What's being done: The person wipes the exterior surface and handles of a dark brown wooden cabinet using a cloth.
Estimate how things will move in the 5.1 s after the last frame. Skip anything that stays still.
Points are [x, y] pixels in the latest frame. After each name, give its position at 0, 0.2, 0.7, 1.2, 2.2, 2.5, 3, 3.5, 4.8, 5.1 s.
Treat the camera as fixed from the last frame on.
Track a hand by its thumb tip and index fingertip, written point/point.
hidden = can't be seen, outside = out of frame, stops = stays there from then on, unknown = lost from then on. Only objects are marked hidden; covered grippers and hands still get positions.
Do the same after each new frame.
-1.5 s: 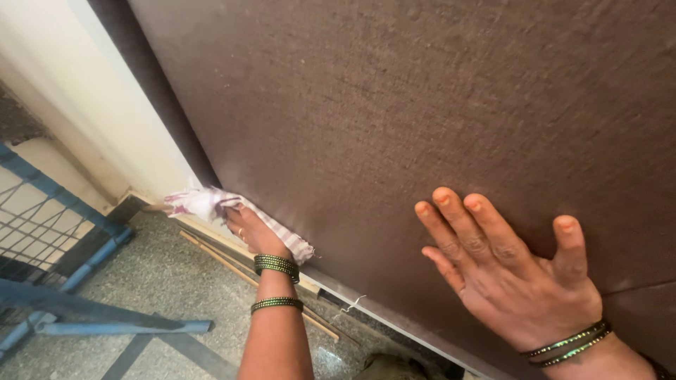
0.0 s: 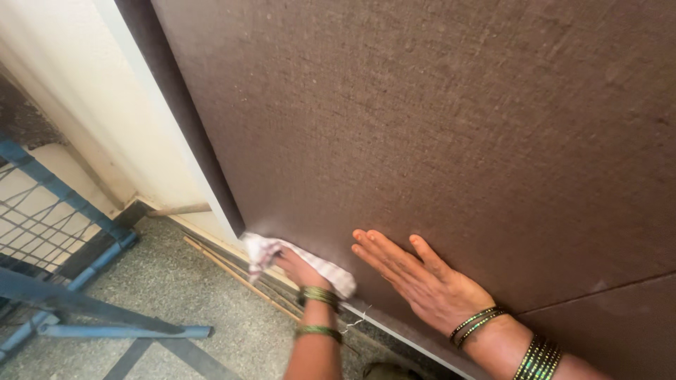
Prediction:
white and maroon striped cloth: [287, 253] [341, 280] [279, 225] [350, 157] [409, 136] outside [297, 88] outside outside outside
left hand: [281, 246]/[277, 249] [337, 275]/[326, 281] [306, 230]/[281, 229] [419, 193]/[374, 152] [508, 156]/[427, 115] outside [365, 98]/[297, 72] outside outside outside
right hand: [401, 278]/[356, 245] [400, 283]/[358, 249] [408, 285]/[364, 255] [494, 215]/[498, 149] outside outside unknown

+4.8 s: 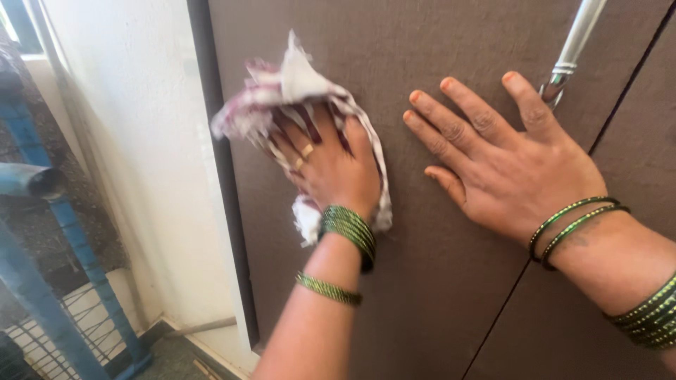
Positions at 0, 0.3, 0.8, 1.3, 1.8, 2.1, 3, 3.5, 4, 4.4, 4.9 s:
white and maroon striped cloth: [301, 111] [374, 172] [287, 53] [346, 196] [327, 75] [274, 127] [298, 149] [407, 277] [442, 123] [469, 275] [538, 208]
left hand: [358, 123]/[320, 96] [427, 197]/[390, 163] [340, 70]/[299, 43] [387, 208]/[352, 183] [374, 104]/[343, 65] [313, 132]/[279, 114] [346, 161]/[305, 137] [453, 290]/[425, 265] [498, 160]/[461, 128] [539, 292]/[498, 258] [612, 248]/[564, 195]
right hand: [434, 164]/[411, 106] [438, 167]/[414, 107] [435, 159]/[413, 103] [438, 166]/[414, 107] [428, 162]/[410, 110] [429, 162]/[408, 109] [435, 159]/[407, 111] [478, 233]/[445, 194] [636, 250]/[611, 207] [662, 237]/[646, 187] outside

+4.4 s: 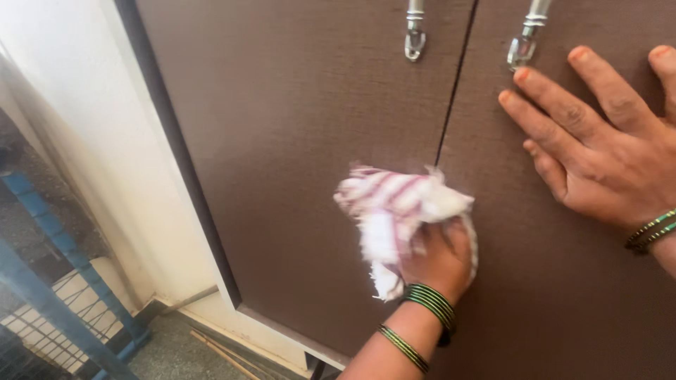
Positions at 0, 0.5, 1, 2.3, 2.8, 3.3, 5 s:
white and maroon striped cloth: [401, 213] [438, 136] [508, 179] [623, 72] outside outside outside
left hand: [459, 217]/[428, 194] [501, 160]/[461, 119] [551, 237]/[532, 171] outside/[670, 52] outside outside outside
right hand: [541, 143]/[520, 97] [576, 156]/[571, 109] [577, 191]/[591, 131] outside outside outside unknown

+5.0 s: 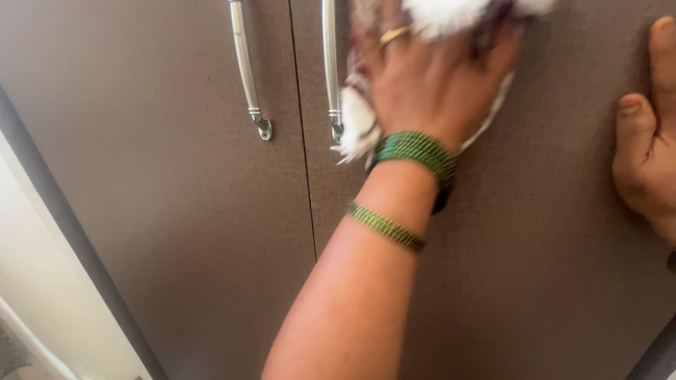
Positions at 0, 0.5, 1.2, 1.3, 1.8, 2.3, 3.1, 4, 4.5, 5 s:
white and maroon striped cloth: [433, 19] [545, 202] [666, 134] [612, 152] outside outside hidden [666, 289] outside outside
left hand: [534, 76]/outside [585, 256]/[561, 177] [530, 86]/[546, 31] [514, 103]/[546, 43] [517, 115]/[525, 63] [514, 116]/[531, 64] [520, 117]/[534, 54] [654, 139]/[660, 73] [638, 131]/[648, 69] [653, 141]/[667, 81]

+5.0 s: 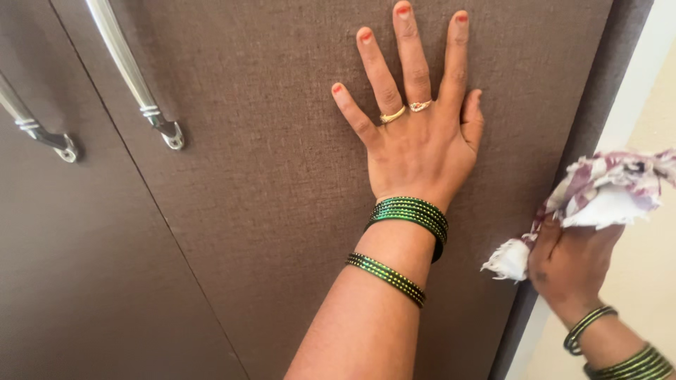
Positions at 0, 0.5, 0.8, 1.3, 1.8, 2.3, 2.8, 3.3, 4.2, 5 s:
white and maroon striped cloth: [591, 201] [568, 61] [568, 84] [616, 156] [624, 142] [633, 126] [663, 59] outside outside [353, 138]
left hand: [469, 89]/[458, 18] [473, 94]/[457, 27] [471, 93]/[450, 23] [468, 93]/[455, 21] [466, 93]/[454, 24] [477, 94]/[471, 16] [478, 101]/[474, 21] [477, 100]/[473, 17] [472, 118]/[466, 36] [251, 126]/[219, 48]
right hand: [548, 213]/[572, 180] [614, 33]/[612, 49] [627, 62]/[644, 44] [564, 183]/[604, 153] unknown

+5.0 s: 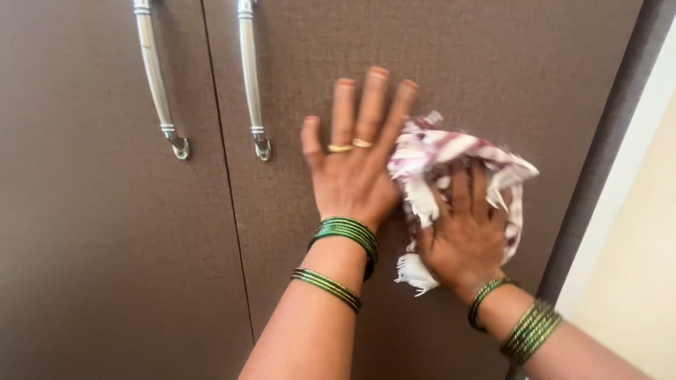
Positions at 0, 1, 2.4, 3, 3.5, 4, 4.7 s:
white and maroon striped cloth: [459, 174] [468, 207] [490, 70] [499, 124] [450, 128] [438, 136] [419, 147]
left hand: [398, 147]/[408, 89] [400, 167]/[410, 119] [407, 187]/[392, 131] [410, 188]/[392, 130] [396, 184]/[375, 130] [397, 185]/[377, 129] [393, 182]/[368, 131]
right hand: [430, 216]/[448, 174] [479, 186]/[499, 140] [429, 141]/[441, 92] [479, 170]/[483, 139] [426, 180]/[450, 151] unknown

